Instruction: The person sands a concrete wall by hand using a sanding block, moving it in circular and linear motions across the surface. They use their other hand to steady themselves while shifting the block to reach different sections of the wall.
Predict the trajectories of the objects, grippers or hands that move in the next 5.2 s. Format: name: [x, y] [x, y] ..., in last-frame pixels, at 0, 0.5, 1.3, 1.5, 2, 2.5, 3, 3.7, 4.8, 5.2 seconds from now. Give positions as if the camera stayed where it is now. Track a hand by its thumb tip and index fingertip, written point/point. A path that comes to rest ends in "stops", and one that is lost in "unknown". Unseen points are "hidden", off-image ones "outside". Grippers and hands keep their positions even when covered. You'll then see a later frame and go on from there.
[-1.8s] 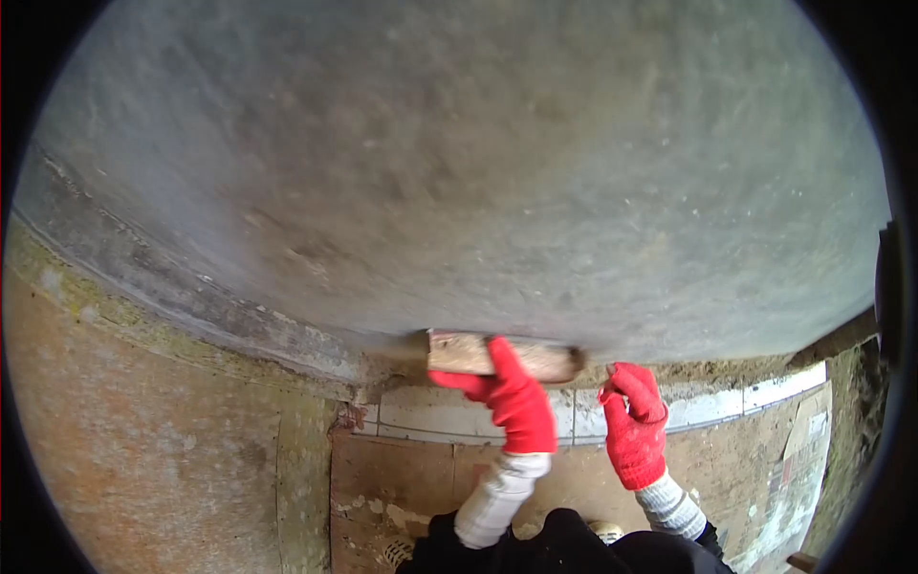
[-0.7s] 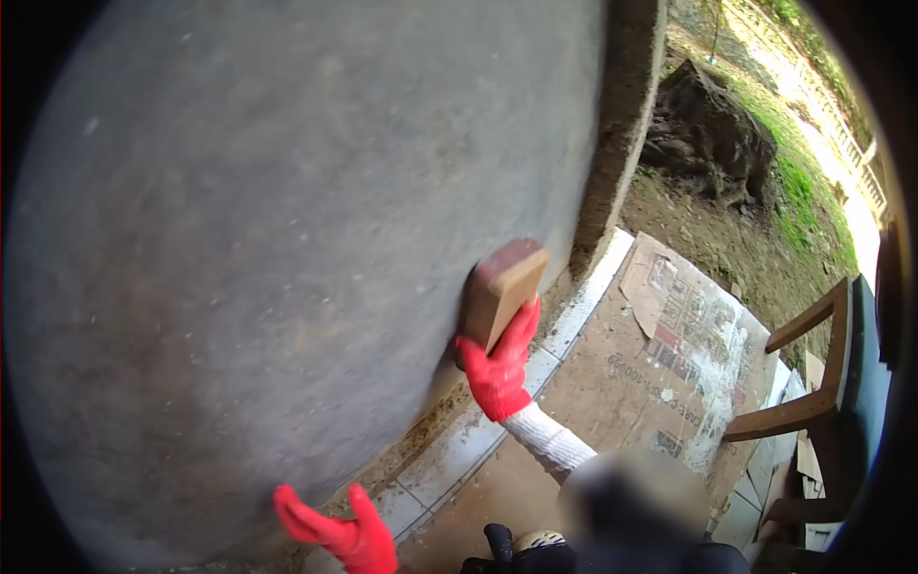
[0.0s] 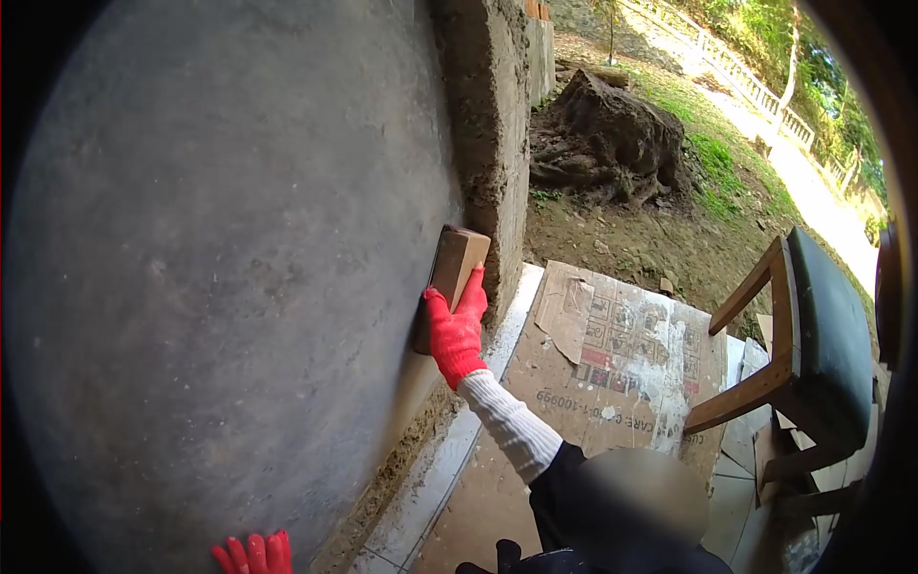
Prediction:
wooden sanding block with maroon sandpaper: [452, 280] [450, 307] [461, 288] [458, 282] [440, 321] [403, 322] [380, 386] [282, 427] [260, 537] [263, 557]
left hand: [280, 540]/[271, 540] [268, 533]/[262, 533] [269, 527]/[267, 526] [265, 527]/[267, 527] [269, 528]/[268, 525] [271, 530]/[266, 526] [264, 533]/[267, 521] outside unknown
right hand: [420, 295]/[478, 263] [427, 326]/[473, 284] [440, 316]/[483, 265] [438, 315]/[479, 268] [417, 356]/[458, 303] [387, 376]/[425, 323] [368, 423]/[395, 386] [299, 472]/[302, 450] [270, 561]/[260, 554] [281, 567]/outside

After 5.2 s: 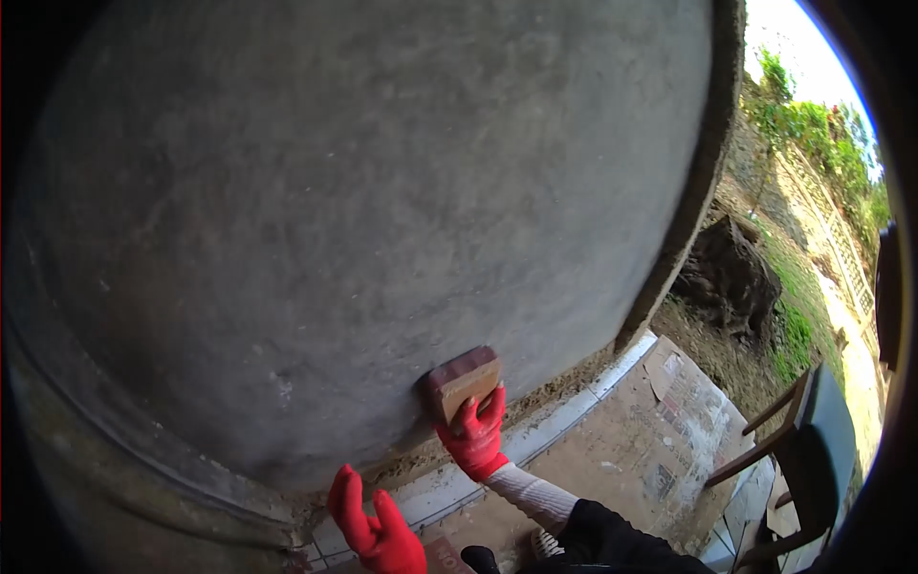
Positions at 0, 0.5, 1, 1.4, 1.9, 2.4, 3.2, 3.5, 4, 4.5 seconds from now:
wooden sanding block with maroon sandpaper: [463, 385] [407, 383] [310, 431] [289, 441] [229, 435] [215, 429] [261, 456] [263, 462] [268, 474] [256, 461]
left hand: [383, 492]/[349, 471] [414, 458]/[376, 437] [376, 432]/[312, 448] [332, 442]/[264, 464] [272, 437]/[230, 436] [269, 442]/[210, 455] [291, 459]/[254, 463] unknown
right hand: [437, 415]/[470, 392] [402, 430]/[412, 405] [379, 446]/[351, 411] [403, 469]/[368, 435] [429, 456]/[397, 420] [391, 348]/[352, 339] [394, 348]/[353, 338] unknown

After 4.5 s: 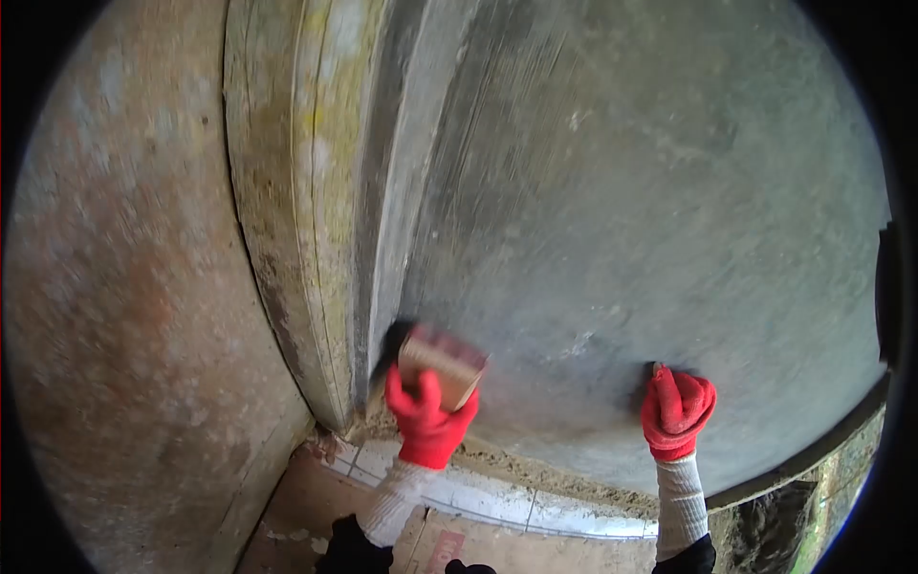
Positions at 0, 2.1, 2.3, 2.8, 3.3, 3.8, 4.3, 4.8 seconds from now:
wooden sanding block with maroon sandpaper: [440, 367] [440, 391] [470, 349] [474, 361] [470, 364] [479, 418] [517, 421] [533, 432]
left hand: [465, 375]/[407, 343] [453, 394]/[424, 370] [477, 367]/[437, 348] [489, 381]/[457, 370] [490, 386]/[458, 370] [525, 429]/[450, 407] [471, 437]/[446, 419] [482, 461]/[476, 430]
right hand: [661, 373]/[656, 362] [665, 374]/[656, 363] [664, 375]/[654, 364] [666, 374]/[658, 362] [666, 378]/[658, 366] [644, 384]/[640, 371] [507, 440]/[503, 420] [516, 448]/[517, 431]

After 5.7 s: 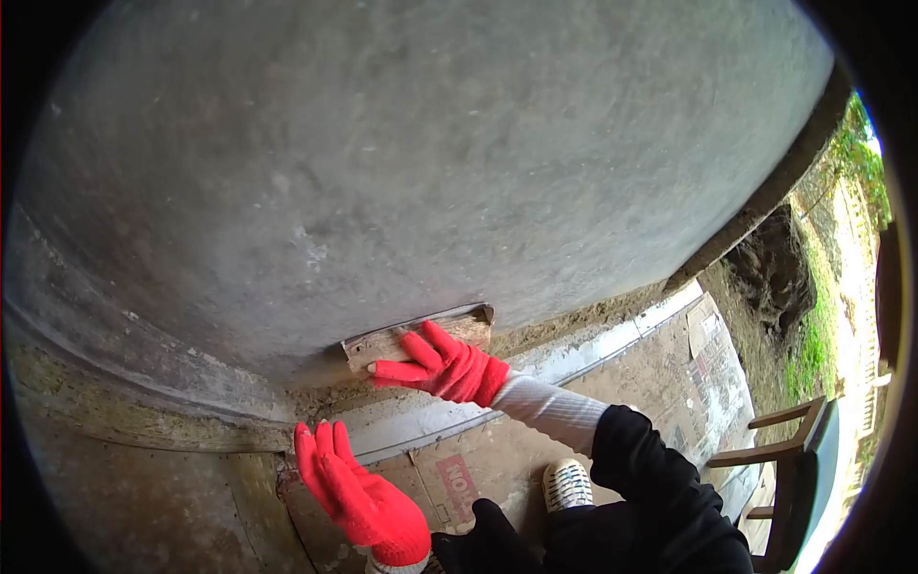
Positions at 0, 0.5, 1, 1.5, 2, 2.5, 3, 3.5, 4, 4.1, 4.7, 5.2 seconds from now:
wooden sanding block with maroon sandpaper: [417, 339] [428, 336] [427, 337] [416, 340] [396, 349] [425, 333] [656, 262] [688, 256] [695, 247] [722, 219] [701, 251] [697, 256]
left hand: [332, 472]/[306, 429] [342, 468]/[317, 424] [351, 468]/[330, 421] [347, 475]/[330, 429] [327, 480]/[308, 438] [371, 467]/[354, 419] [527, 408]/[526, 364] [554, 311]/[572, 297] [550, 273]/[562, 263] [542, 272]/[556, 261] [524, 276]/[540, 262] [535, 274]/[550, 259]
right hand: [421, 358]/[390, 364] [424, 362]/[398, 357] [435, 355]/[401, 359] [424, 362]/[393, 362] [401, 368]/[365, 369] [425, 365]/[401, 361] [657, 246]/[690, 259] [704, 241]/[707, 257] [702, 235]/[717, 247] [712, 219]/[740, 227] [684, 248]/[720, 246] [679, 252]/[717, 249]

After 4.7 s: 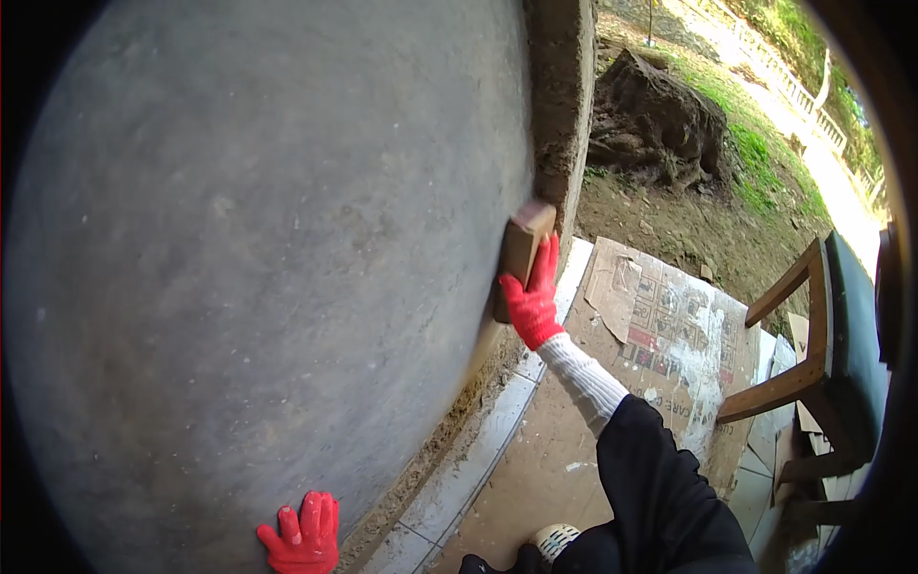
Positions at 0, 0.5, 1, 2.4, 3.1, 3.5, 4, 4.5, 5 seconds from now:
wooden sanding block with maroon sandpaper: [524, 258] [524, 267] [520, 281] [504, 281] [482, 304] [441, 317] [451, 338] [454, 351] [464, 346]
right hand: [499, 274]/[545, 229] [498, 283]/[545, 235] [500, 293]/[543, 248] [475, 302]/[529, 250] [455, 344]/[504, 296] [423, 367]/[467, 318] [423, 383]/[469, 332] [426, 391]/[466, 347] [429, 381]/[474, 326]

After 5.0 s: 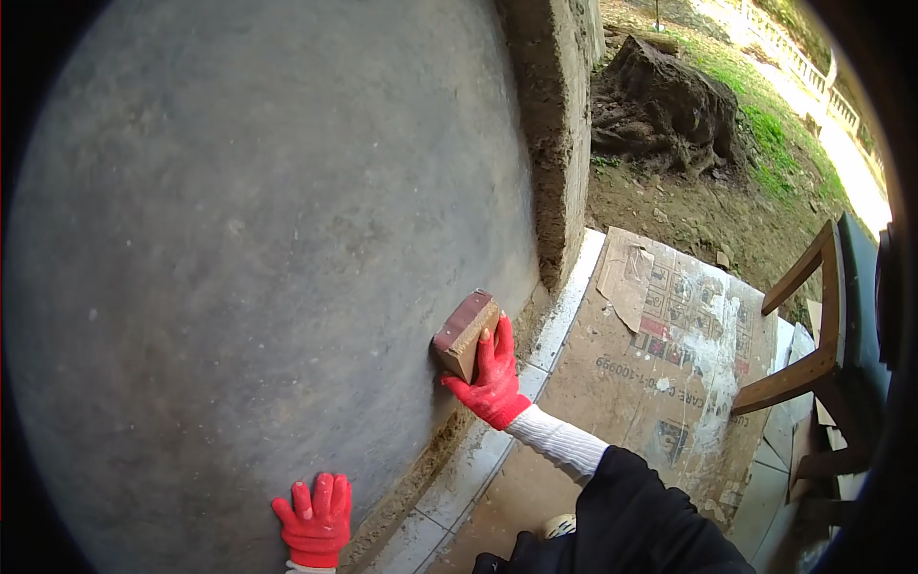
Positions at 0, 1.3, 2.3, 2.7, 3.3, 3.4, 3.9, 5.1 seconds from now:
wooden sanding block with maroon sandpaper: [468, 336] [455, 285] [498, 275] [500, 282] [454, 344] [489, 293] [504, 283] [511, 297]
left hand: [335, 487]/[328, 481] [418, 384]/[449, 366] [396, 405]/[422, 398] [390, 413]/[415, 407] [406, 419]/[436, 406] [403, 425]/[430, 413] [392, 435]/[414, 415] [385, 440]/[421, 418]
right hand: [437, 370]/[475, 317] [446, 256]/[515, 241] [497, 253]/[535, 251] [499, 260]/[537, 253] [447, 326]/[505, 299] [486, 274]/[531, 260] [500, 265]/[537, 258] [507, 284]/[543, 278]

